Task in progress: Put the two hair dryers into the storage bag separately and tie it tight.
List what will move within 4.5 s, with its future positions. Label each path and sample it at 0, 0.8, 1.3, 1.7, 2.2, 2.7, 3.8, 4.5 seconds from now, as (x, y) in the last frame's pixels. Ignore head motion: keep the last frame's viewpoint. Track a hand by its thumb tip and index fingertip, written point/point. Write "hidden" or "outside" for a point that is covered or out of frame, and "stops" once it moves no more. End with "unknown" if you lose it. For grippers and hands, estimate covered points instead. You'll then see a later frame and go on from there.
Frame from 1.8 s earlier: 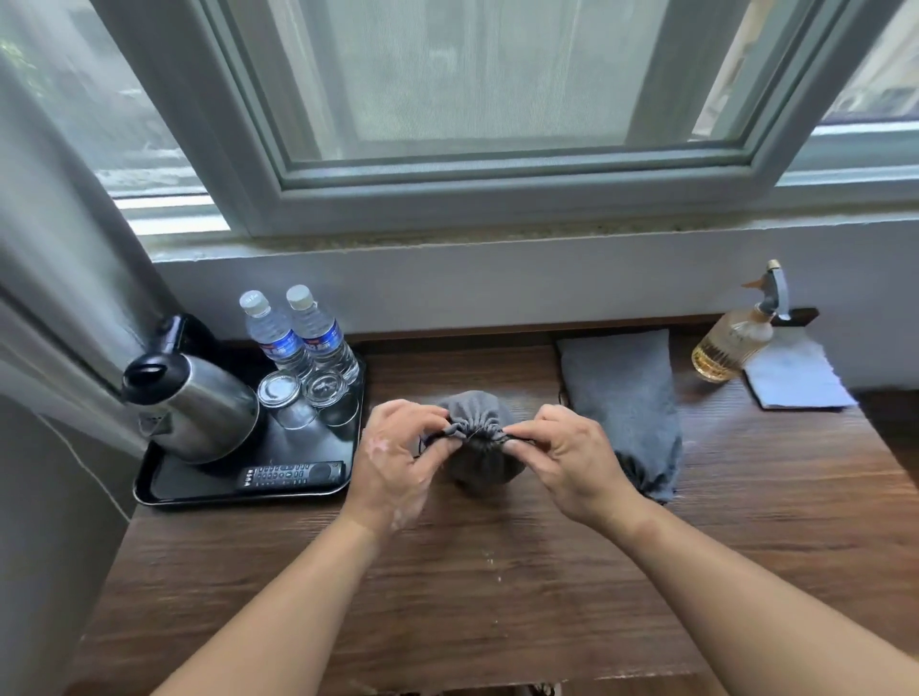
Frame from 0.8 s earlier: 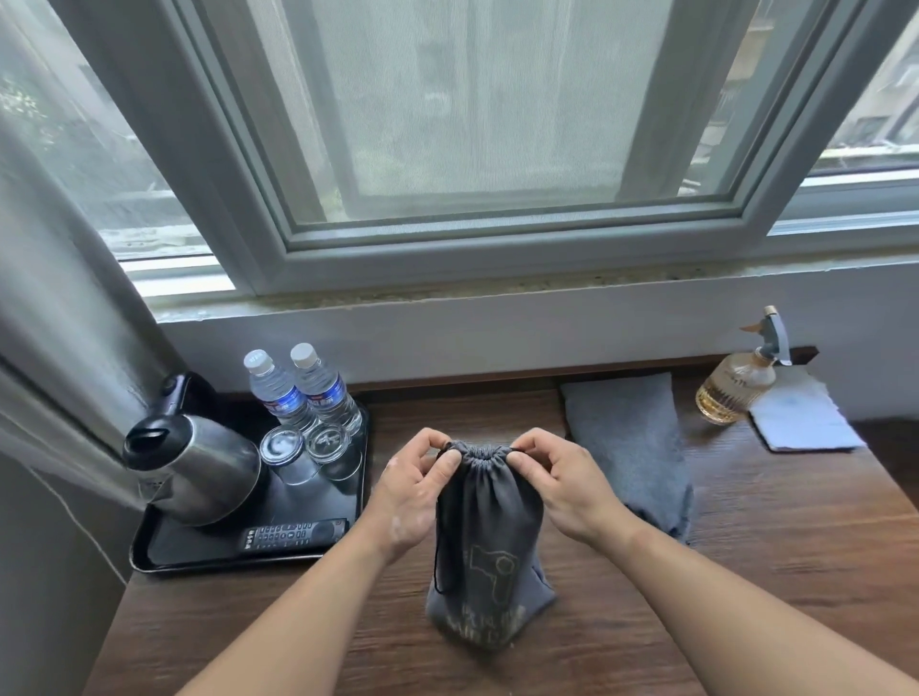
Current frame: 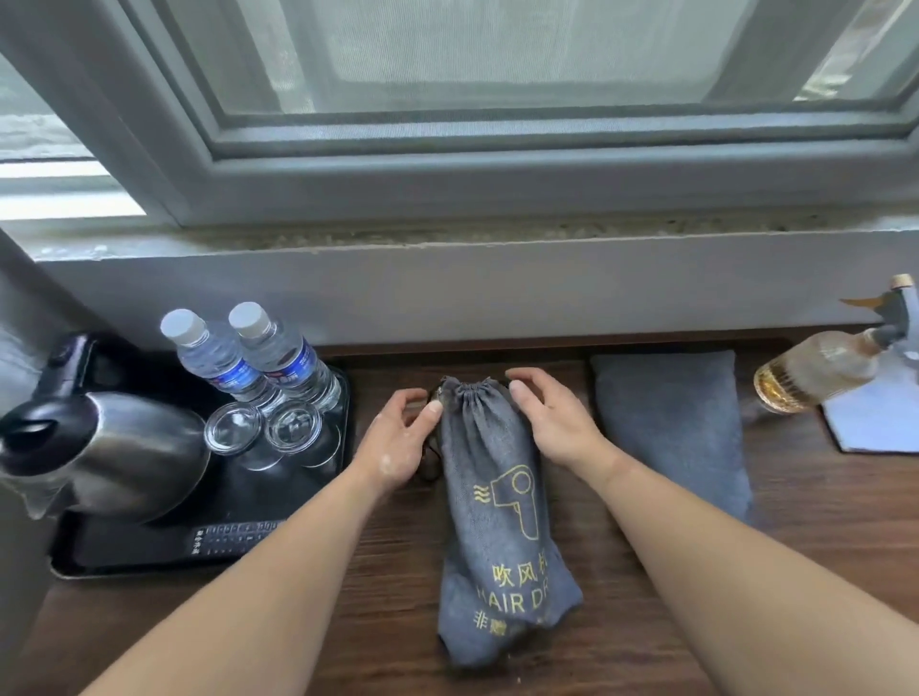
gray drawstring hair dryer bag: (497, 519) (487, 518) (485, 513) (488, 518) (468, 506) (397, 451) (403, 462) (403, 462)
left hand: (439, 401)/(429, 394) (479, 559)/(447, 529) (472, 659)/(442, 563) (422, 609)/(420, 618) (409, 604)/(420, 593) (349, 538)/(354, 530) (342, 592)/(340, 580) (602, 600)/(583, 555)
right hand: (509, 386)/(502, 379) (509, 503)/(530, 455) (544, 607)/(546, 518) (552, 626)/(565, 608) (500, 604)/(524, 485) (430, 525)/(447, 429) (492, 570)/(493, 563) (763, 622)/(768, 584)

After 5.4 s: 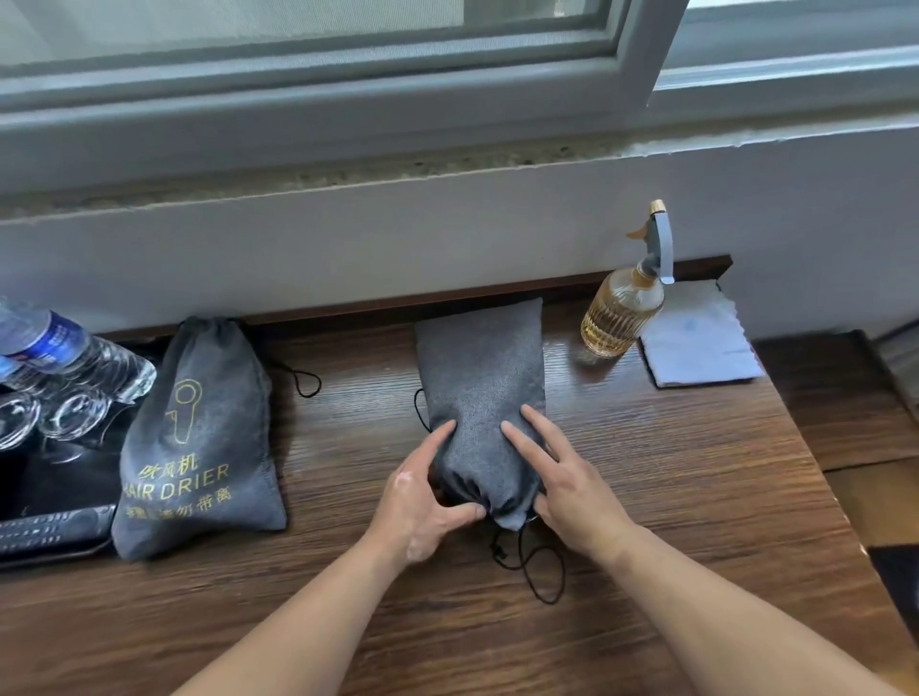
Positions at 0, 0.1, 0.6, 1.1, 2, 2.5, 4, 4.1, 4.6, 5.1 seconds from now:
gray drawstring hair dryer bag: (484, 408) (483, 409) (477, 410) (463, 418) (435, 510) (438, 469) (382, 445) (368, 436) (344, 415) (354, 420)
left hand: (495, 519)/(461, 423) (498, 521)/(461, 420) (463, 498)/(437, 389) (403, 429)/(412, 421) (367, 431)/(368, 445) (377, 370)/(384, 376) (337, 508)/(326, 468) (321, 502)/(308, 460) (293, 517)/(275, 480) (285, 529)/(280, 520)
right hand: (538, 490)/(505, 421) (534, 488)/(506, 421) (520, 457)/(507, 435) (519, 422)/(507, 419) (474, 431)/(479, 443) (456, 364)/(457, 371) (413, 493)/(421, 432) (402, 481)/(409, 424) (380, 466)/(400, 415) (432, 485)/(432, 472)

